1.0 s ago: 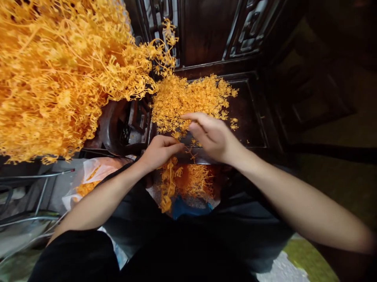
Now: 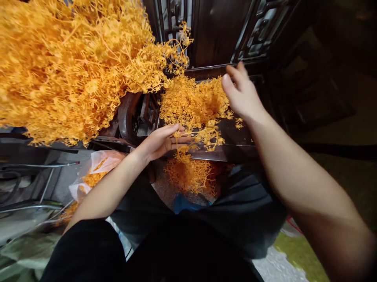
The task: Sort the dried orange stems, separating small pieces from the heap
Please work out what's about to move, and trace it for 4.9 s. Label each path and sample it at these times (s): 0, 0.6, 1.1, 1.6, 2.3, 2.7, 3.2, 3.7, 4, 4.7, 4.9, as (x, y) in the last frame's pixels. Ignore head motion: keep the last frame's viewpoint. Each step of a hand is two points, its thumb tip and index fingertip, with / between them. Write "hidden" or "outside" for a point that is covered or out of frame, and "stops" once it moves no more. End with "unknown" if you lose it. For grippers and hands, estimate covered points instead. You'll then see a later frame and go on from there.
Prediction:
branched dried orange sprig: (191, 145) (191, 147) (196, 138) (190, 143) (182, 145) (193, 139) (191, 136) (188, 141) (191, 138) (186, 141) (182, 139)
left hand: (180, 124)/(183, 130) (197, 132)/(196, 130) (201, 135)/(201, 133) (181, 123)/(185, 120) (189, 128)/(188, 132) (197, 138)/(187, 146) (197, 133)/(192, 128) (192, 135)/(184, 137) (197, 138)/(187, 140) (188, 145)/(182, 145) (189, 137)/(182, 138)
right hand: (225, 76)/(220, 76) (189, 139)/(190, 135) (213, 127)/(215, 127) (247, 97)/(245, 89) (195, 144)/(184, 130) (194, 122)/(197, 135) (200, 119)/(202, 136) (213, 110)/(204, 106) (201, 110)/(209, 95) unknown

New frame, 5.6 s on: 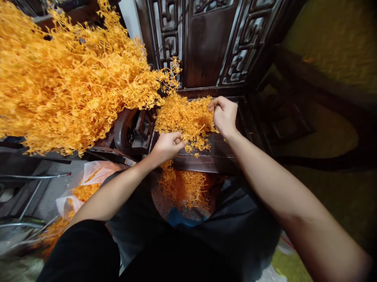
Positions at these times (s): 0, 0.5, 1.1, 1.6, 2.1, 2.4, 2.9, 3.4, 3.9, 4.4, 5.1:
branched dried orange sprig: (180, 150) (180, 152) (168, 167) (186, 157) (183, 160) (172, 160) (173, 162) (171, 161) (168, 150) hidden hidden
left hand: (188, 142)/(178, 146) (183, 147)/(180, 152) (184, 151)/(179, 156) (184, 143)/(178, 142) (184, 147)/(177, 146) (175, 147)/(168, 146) (173, 149)/(167, 149) (169, 149)/(164, 149) (171, 147)/(166, 139) (180, 146)/(177, 138) (180, 195)/(181, 192)
right hand: (216, 104)/(206, 105) (181, 153)/(179, 147) (233, 105)/(237, 102) (201, 119)/(201, 113) (185, 139)/(187, 139) (217, 115)/(220, 111) (194, 141)/(189, 140) (188, 145)/(181, 142) (172, 147)/(169, 148) (179, 152)/(179, 145) (184, 146)/(183, 145)

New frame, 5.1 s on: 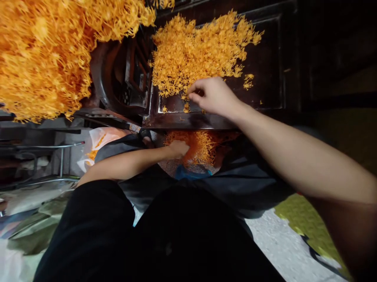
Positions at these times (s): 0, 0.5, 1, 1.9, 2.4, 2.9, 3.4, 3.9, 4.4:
forked dried orange flowering stem: hidden hidden (177, 118) (203, 98) (198, 100) (189, 92) (183, 99) (176, 101) (178, 92)
left hand: (185, 154)/(186, 151) (186, 150)/(182, 150) (172, 116)/(157, 123) (176, 77)/(168, 57) (192, 97)/(197, 82) unknown
right hand: (187, 98)/(186, 98) (171, 118)/(168, 111) (188, 81)/(186, 91) (190, 91)/(187, 84) (192, 80)/(191, 93) (188, 102)/(196, 95) outside/(269, 10) (194, 93)/(188, 80) (195, 44)/(210, 69)

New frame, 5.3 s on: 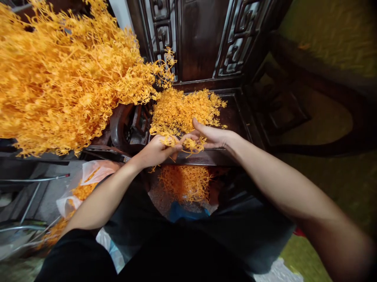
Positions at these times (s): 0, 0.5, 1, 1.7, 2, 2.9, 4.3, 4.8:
forked dried orange flowering stem: (177, 144) (175, 142) (144, 133) (179, 138) (167, 134) (166, 140) (160, 135) (182, 160)
small orange flower cluster: hidden hidden hidden hidden hidden hidden (211, 134) (210, 113)
left hand: (186, 145)/(176, 158) (179, 148)/(174, 156) (165, 124)/(163, 136) (187, 131)/(171, 136) (179, 130)/(164, 134) (178, 135)/(168, 140) (178, 126)/(162, 134) (188, 168)/(186, 166)
right hand: (191, 119)/(183, 146) (188, 122)/(204, 129) (234, 88)/(238, 106) (211, 96)/(215, 115) (206, 109)/(205, 120) (173, 148)/(185, 154) (197, 137)/(204, 140) (211, 103)/(207, 106)

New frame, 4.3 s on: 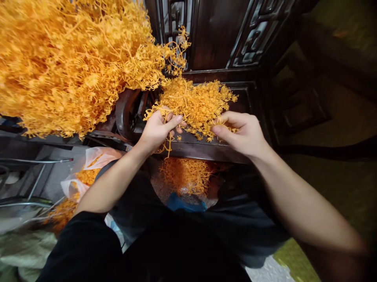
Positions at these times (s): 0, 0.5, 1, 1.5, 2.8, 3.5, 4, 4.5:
forked dried orange flowering stem: (167, 124) (187, 152) (187, 151) (187, 149) (183, 143) (183, 140) (184, 145) (189, 154)
small orange flower cluster: (223, 125) (220, 106) (222, 94) hidden hidden hidden hidden hidden
small orange flower cluster: hidden hidden hidden hidden (196, 135) (213, 128) (241, 107) (232, 89)
left hand: (188, 115)/(170, 123) (192, 160)/(190, 159) (199, 164)/(191, 160) (201, 168)/(198, 157) (198, 157)/(180, 164) (195, 150)/(179, 159) (188, 161)/(180, 167) (192, 173)/(180, 177)
right hand: (208, 128)/(214, 132) (222, 95)/(218, 98) (222, 92)/(225, 89) (186, 134)/(186, 140) (191, 126)/(189, 134) (207, 122)/(200, 119) (245, 83)/(245, 96) (222, 85)/(226, 102)

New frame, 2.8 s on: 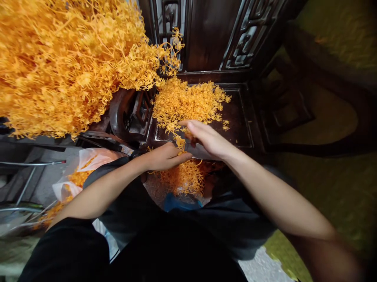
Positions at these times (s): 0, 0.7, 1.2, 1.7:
forked dried orange flowering stem: (178, 143) (178, 140) (179, 145) (183, 153)
small orange flower cluster: (190, 135) (206, 128) (232, 107) (224, 89)
left hand: (192, 156)/(175, 164) (190, 149)/(174, 159) (183, 160)/(175, 167) (187, 172)/(175, 177)
right hand: (184, 126)/(183, 134) (201, 121)/(194, 119) (235, 85)/(236, 97) (214, 86)/(219, 103)

